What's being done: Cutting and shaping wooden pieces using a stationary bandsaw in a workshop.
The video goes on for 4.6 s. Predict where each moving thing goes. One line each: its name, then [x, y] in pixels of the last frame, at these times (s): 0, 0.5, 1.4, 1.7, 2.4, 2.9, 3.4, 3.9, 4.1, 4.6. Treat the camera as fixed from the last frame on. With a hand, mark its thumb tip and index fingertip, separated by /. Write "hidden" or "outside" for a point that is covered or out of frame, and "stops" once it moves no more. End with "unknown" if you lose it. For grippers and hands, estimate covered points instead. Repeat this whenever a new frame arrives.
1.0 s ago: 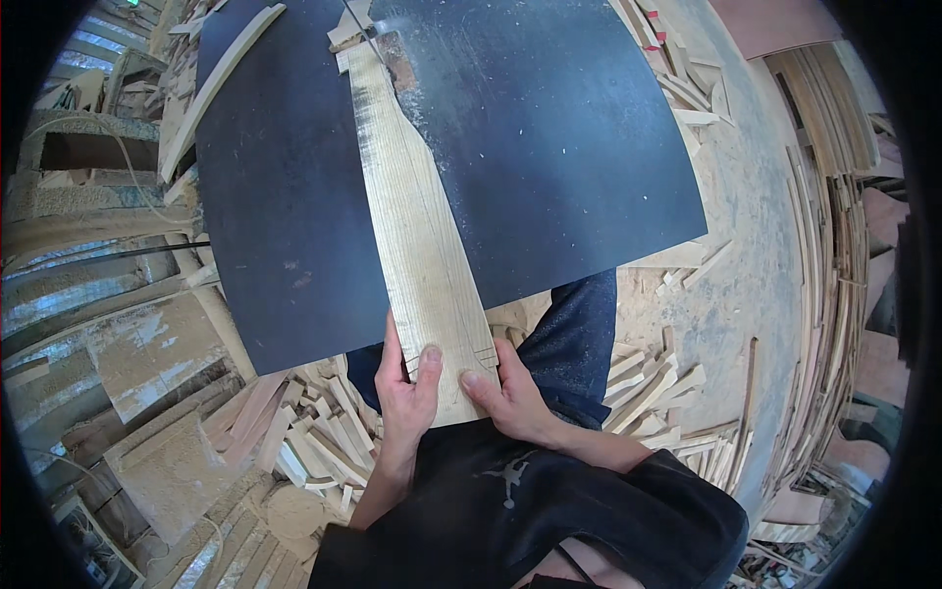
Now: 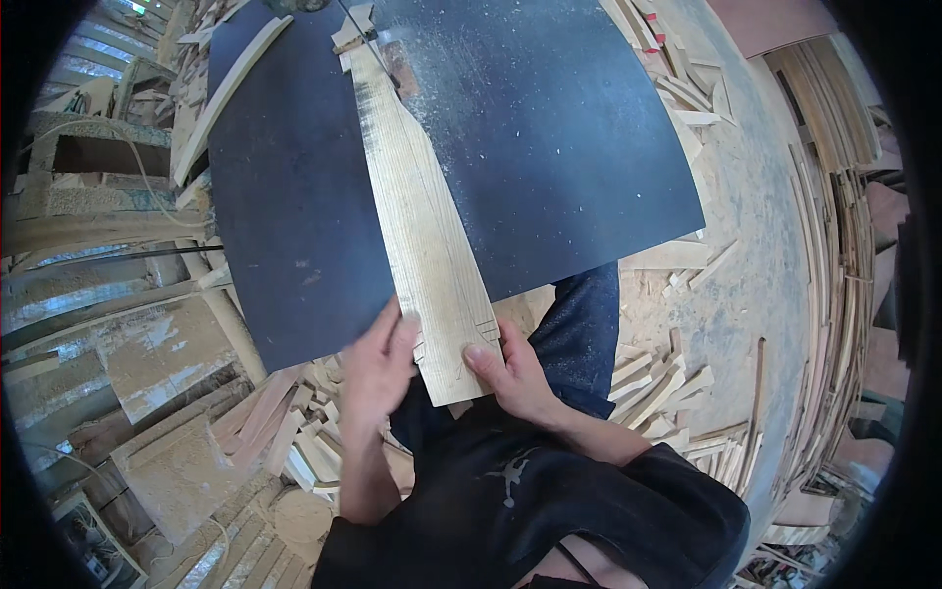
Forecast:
long pale wooden board with pencil marks: [424, 233] [418, 232] [413, 221] [411, 213] [406, 210] [406, 208] [406, 206] stops
left hand: [409, 319]/[403, 302] [350, 65]/[350, 56] [352, 61]/[349, 54] [349, 52]/[347, 48] [347, 47]/[344, 43] [342, 47]/[339, 43] [345, 44]/[343, 39] [343, 38]/[341, 35] stops
right hand: [469, 352]/[478, 322] [469, 357]/[476, 330] [465, 355]/[477, 331] [463, 340]/[477, 313] [457, 331]/[475, 302] [471, 351]/[507, 304] [492, 364]/[483, 313] [487, 354]/[481, 304] [488, 360]/[483, 309] [493, 349]/[482, 302]

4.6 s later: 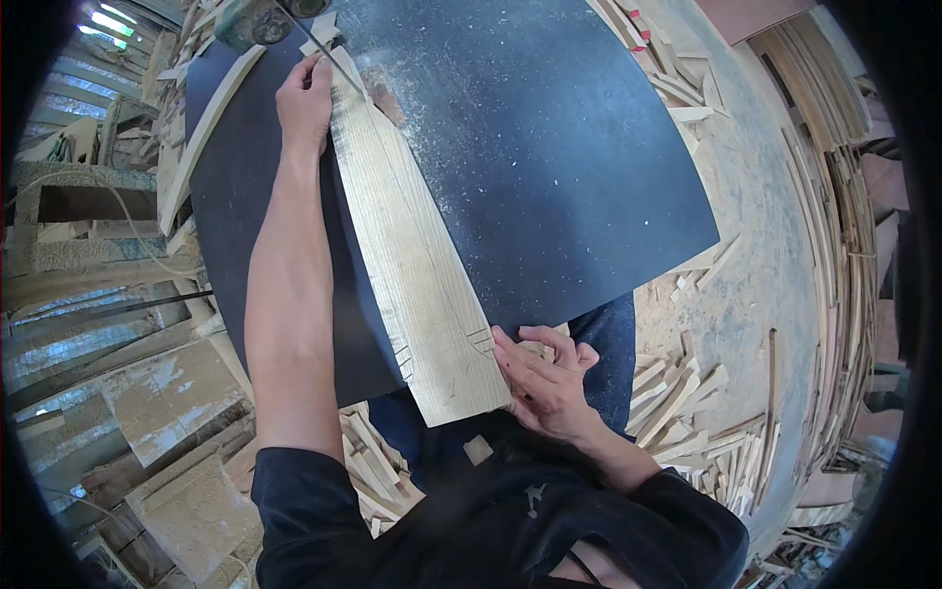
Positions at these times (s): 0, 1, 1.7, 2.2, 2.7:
long pale wooden board with pencil marks: [406, 239] [401, 224] [393, 210] [390, 200] [387, 190]
left hand: [327, 60]/[325, 57] [324, 50]/[321, 49] [317, 45]/[317, 43] [318, 36]/[317, 40] [318, 31]/[313, 32]
right hand: [512, 392]/[499, 347] [507, 374]/[490, 325] [496, 363]/[480, 312] [489, 347]/[477, 301] [478, 336]/[474, 296]

